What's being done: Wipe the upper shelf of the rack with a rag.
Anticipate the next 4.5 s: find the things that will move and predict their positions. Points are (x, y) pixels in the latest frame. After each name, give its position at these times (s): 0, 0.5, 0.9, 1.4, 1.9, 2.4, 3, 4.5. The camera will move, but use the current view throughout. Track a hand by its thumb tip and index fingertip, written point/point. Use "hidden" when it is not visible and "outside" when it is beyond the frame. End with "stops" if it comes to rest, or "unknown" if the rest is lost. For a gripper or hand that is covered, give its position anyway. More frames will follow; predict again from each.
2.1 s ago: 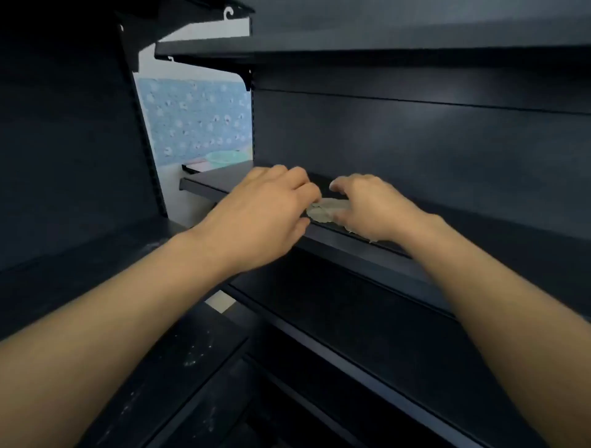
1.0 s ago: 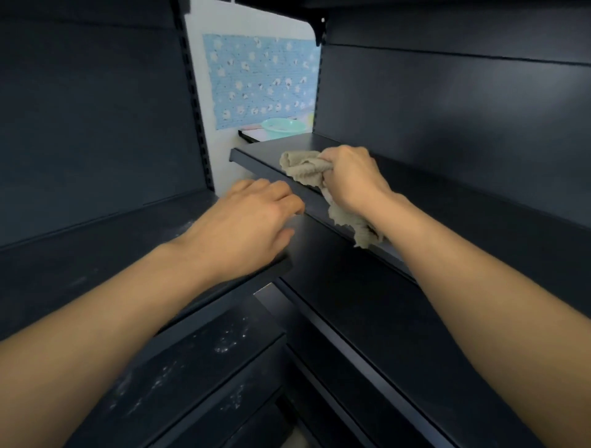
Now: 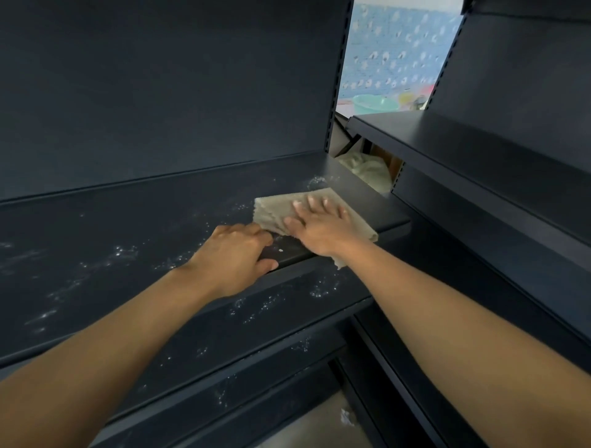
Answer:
beige rag: (314, 220) (307, 227) (345, 199) (308, 172) (330, 180) (259, 213) (248, 235) (247, 190)
left hand: (280, 260)/(273, 241) (266, 258)/(265, 232) (310, 229)/(303, 205) (316, 224)/(308, 201) (298, 218)/(290, 198) (228, 252)/(225, 221) (200, 273)/(199, 244) (224, 223)/(215, 200)
right hand: (289, 217)/(298, 198) (280, 220)/(293, 201) (321, 195)/(335, 181) (296, 171)/(296, 159) (312, 180)/(315, 166) (230, 215)/(237, 196) (219, 221)/(227, 210) (221, 191)/(226, 175)

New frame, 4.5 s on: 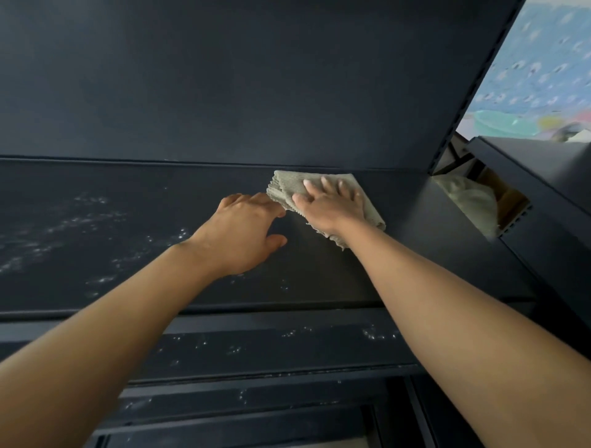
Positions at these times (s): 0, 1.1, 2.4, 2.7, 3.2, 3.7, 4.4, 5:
beige rag: (325, 200) (223, 248) (163, 240) (180, 242) (157, 242) (113, 240) (135, 194) (86, 241)
left hand: (290, 235)/(288, 206) (126, 292)/(139, 252) (15, 286)/(54, 254) (12, 286)/(52, 258) outside outside/(9, 241) outside/(11, 238) outside
right hand: (298, 194)/(308, 178) (189, 239)/(219, 214) (124, 232)/(157, 208) (144, 233)/(181, 212) (123, 234)/(164, 212) (76, 228)/(113, 207) (107, 191)/(122, 174) (46, 231)/(88, 211)

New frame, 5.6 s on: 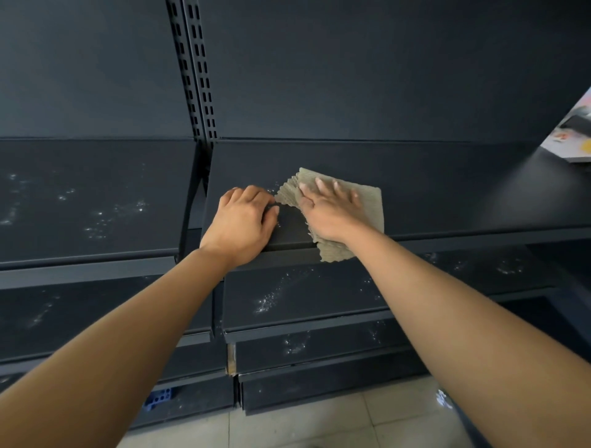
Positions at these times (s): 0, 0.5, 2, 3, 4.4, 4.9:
beige rag: (336, 207) (336, 196) (312, 206) (252, 176) (149, 202) (166, 169)
left hand: (274, 206)/(273, 201) (257, 204)/(258, 201) (222, 216)/(220, 211) (179, 207)/(181, 207) (46, 210)/(59, 198) (59, 205)/(71, 196)
right hand: (303, 192)/(302, 180) (310, 182)/(314, 171) (285, 192)/(288, 179) (221, 166)/(224, 157) (103, 192)/(117, 181) (132, 161)/(142, 151)

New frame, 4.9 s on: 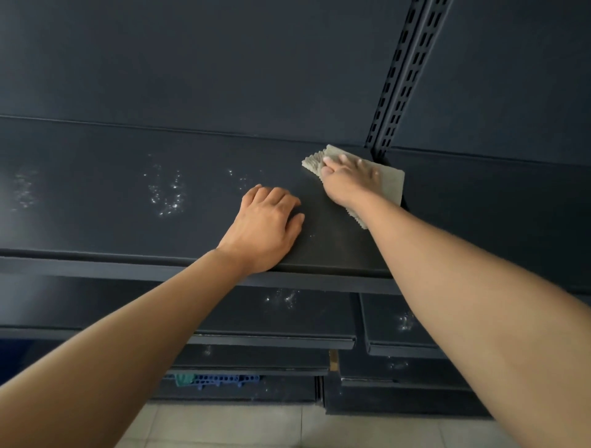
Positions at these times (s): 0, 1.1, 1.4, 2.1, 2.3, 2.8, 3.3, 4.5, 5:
beige rag: (356, 178) (251, 213) (275, 204) (233, 159) (228, 167) (232, 196) (204, 203) (177, 191) (129, 197)
left hand: (300, 211)/(295, 201) (183, 206)/(189, 201) (188, 205)/(195, 195) (174, 188)/(188, 186) (174, 187)/(184, 186) (106, 199)/(120, 194) (92, 198)/(111, 191) (51, 194)/(72, 189) outside/(4, 182)
right hand: (331, 168)/(329, 157) (207, 200)/(219, 181) (238, 188)/(250, 173) (196, 152)/(198, 144) (194, 163)/(191, 154) (199, 186)/(204, 165) (172, 188)/(188, 169) (140, 183)/(152, 165) (92, 184)/(111, 167)

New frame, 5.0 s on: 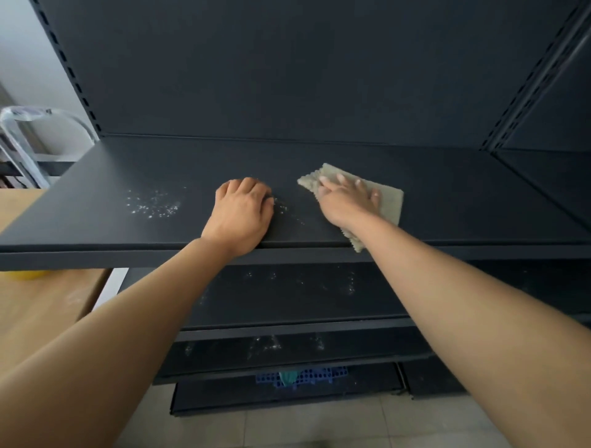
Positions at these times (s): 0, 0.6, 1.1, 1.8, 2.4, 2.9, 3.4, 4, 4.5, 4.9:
beige rag: (354, 199) (313, 195) (299, 205) (289, 172) (257, 181) (180, 200) (208, 167) (162, 179) (99, 209) (174, 184)
left hand: (268, 195)/(268, 192) (258, 191)/(255, 183) (218, 199)/(219, 193) (203, 182)/(205, 180) (190, 181)/(192, 179) (85, 196)/(92, 190) (102, 189)/(110, 189) (84, 189)/(96, 184) outside/(12, 202) outside/(14, 208)
right hand: (329, 189)/(324, 176) (284, 186)/(273, 176) (270, 199)/(268, 178) (263, 167)/(260, 155) (228, 177)/(221, 168) (140, 198)/(139, 180) (171, 159)/(178, 152) (122, 179)/(117, 169) (31, 208)/(36, 195) (134, 180)/(136, 168)

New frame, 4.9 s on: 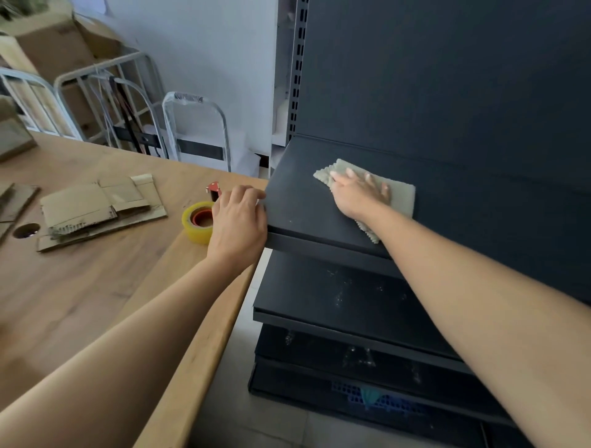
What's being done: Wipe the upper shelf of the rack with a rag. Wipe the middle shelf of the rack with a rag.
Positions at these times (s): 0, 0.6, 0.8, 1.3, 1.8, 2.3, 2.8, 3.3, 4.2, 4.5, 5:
beige rag: (368, 194) (313, 214) (366, 225) (556, 271) (575, 284) (532, 304) (340, 304) (302, 310) (293, 290) (354, 287) (386, 309)
left hand: (258, 202)/(260, 193) (260, 202)/(265, 188) (307, 221)/(310, 208) (495, 263)/(482, 246) outside (517, 332)/(545, 316) (343, 314)/(333, 293) (334, 310)/(317, 288) (327, 289)/(308, 267) (383, 289)/(374, 267) (416, 317)/(406, 293)
right hand: (338, 184)/(332, 172) (269, 213)/(260, 197) (331, 220)/(317, 206) (518, 255)/(493, 239) outside outside/(589, 342) (415, 340)/(408, 317) (365, 326)/(365, 303) (361, 321)/(363, 288) (402, 306)/(400, 286) (429, 323)/(426, 302)

